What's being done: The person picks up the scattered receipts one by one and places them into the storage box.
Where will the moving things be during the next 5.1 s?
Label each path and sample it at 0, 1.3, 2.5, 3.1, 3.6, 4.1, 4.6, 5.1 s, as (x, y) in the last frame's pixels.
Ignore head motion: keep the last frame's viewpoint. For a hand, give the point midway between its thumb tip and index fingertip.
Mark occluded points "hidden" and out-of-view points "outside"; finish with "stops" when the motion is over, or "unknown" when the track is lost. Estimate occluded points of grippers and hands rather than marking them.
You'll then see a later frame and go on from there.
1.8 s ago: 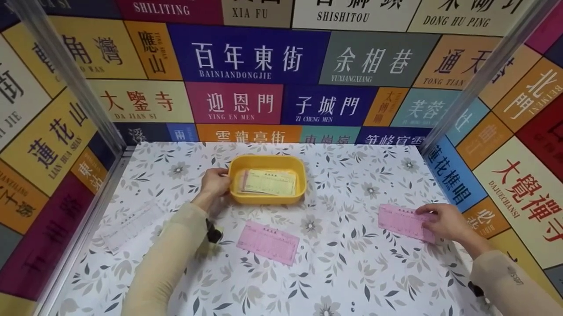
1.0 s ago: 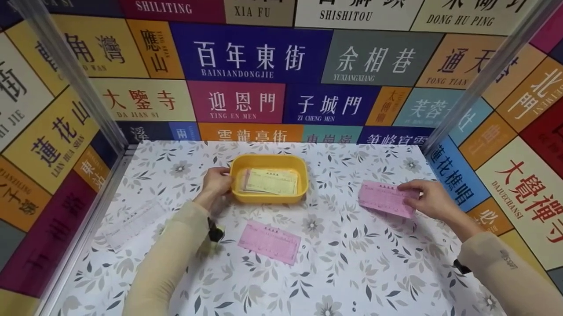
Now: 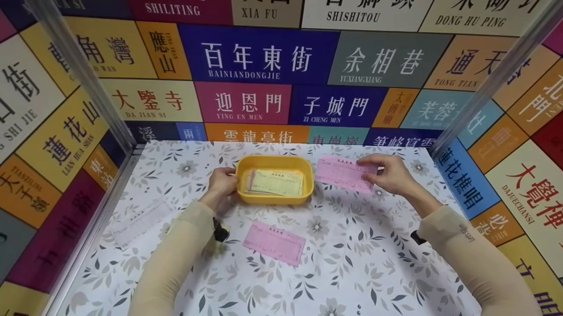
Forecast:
pink receipt: (346, 175) (277, 175) (278, 184) stops
left hand: (242, 173) (243, 173) (245, 173) (244, 173) (244, 172) (237, 171) (203, 170) (169, 183)
right hand: (364, 166) (293, 165) (318, 156) (314, 167) stops

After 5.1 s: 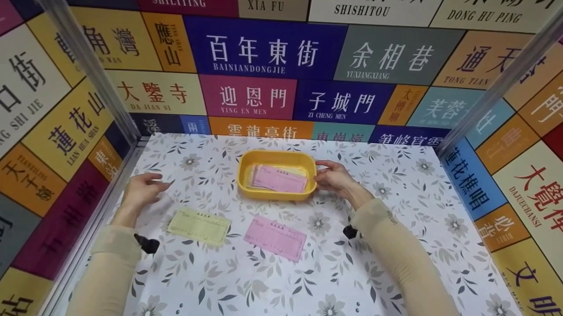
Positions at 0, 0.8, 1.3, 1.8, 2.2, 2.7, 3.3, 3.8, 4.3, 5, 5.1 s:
white receipt: (153, 211) (153, 211) (143, 211) (137, 209) (138, 208) (144, 202) (158, 185) (177, 166) (214, 155) (263, 164) (269, 167)
left hand: (173, 176) (139, 206) (133, 210) (125, 211) (125, 208) (130, 197) (145, 179) (162, 163) (198, 150) (253, 153) (260, 155)

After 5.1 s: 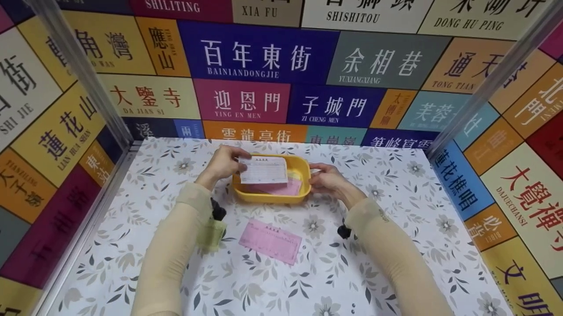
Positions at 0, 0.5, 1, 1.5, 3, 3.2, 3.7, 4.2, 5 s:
white receipt: (263, 170) (271, 183) (274, 193) stops
yellow receipt: (211, 233) (211, 233) (211, 233) (211, 233) (211, 233) (211, 233) (190, 233) (191, 231) (192, 220)
left hand: (254, 159) (267, 167) (259, 161) (245, 161) (197, 214) (196, 216) (193, 218) (191, 214) (191, 205)

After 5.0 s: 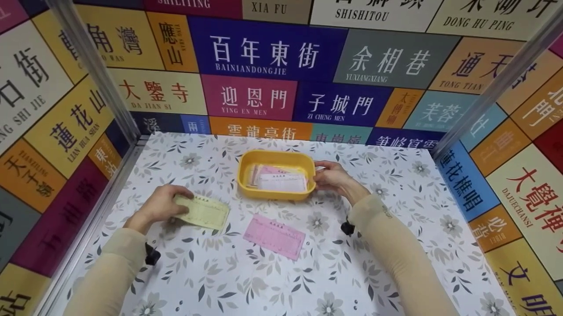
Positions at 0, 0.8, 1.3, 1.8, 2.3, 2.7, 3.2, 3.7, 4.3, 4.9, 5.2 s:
yellow receipt: (201, 212) (214, 186) (239, 172) (266, 163) (277, 167) (277, 174) (279, 178) (283, 181) stops
left hand: (197, 199) (210, 176) (234, 162) (263, 153) (273, 158) (274, 165) (270, 161) (264, 158) (247, 167) (249, 189) (259, 202)

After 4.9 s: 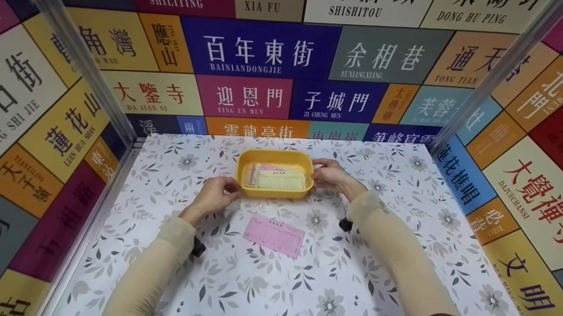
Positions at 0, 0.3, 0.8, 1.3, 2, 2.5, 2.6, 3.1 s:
pink receipt: (274, 235) (274, 235) (274, 235) (276, 235) (275, 229) (274, 205) (273, 198) (275, 174)
left hand: (247, 188) (257, 201) (264, 218) (265, 222) (266, 213) (262, 191) (262, 186) (264, 167)

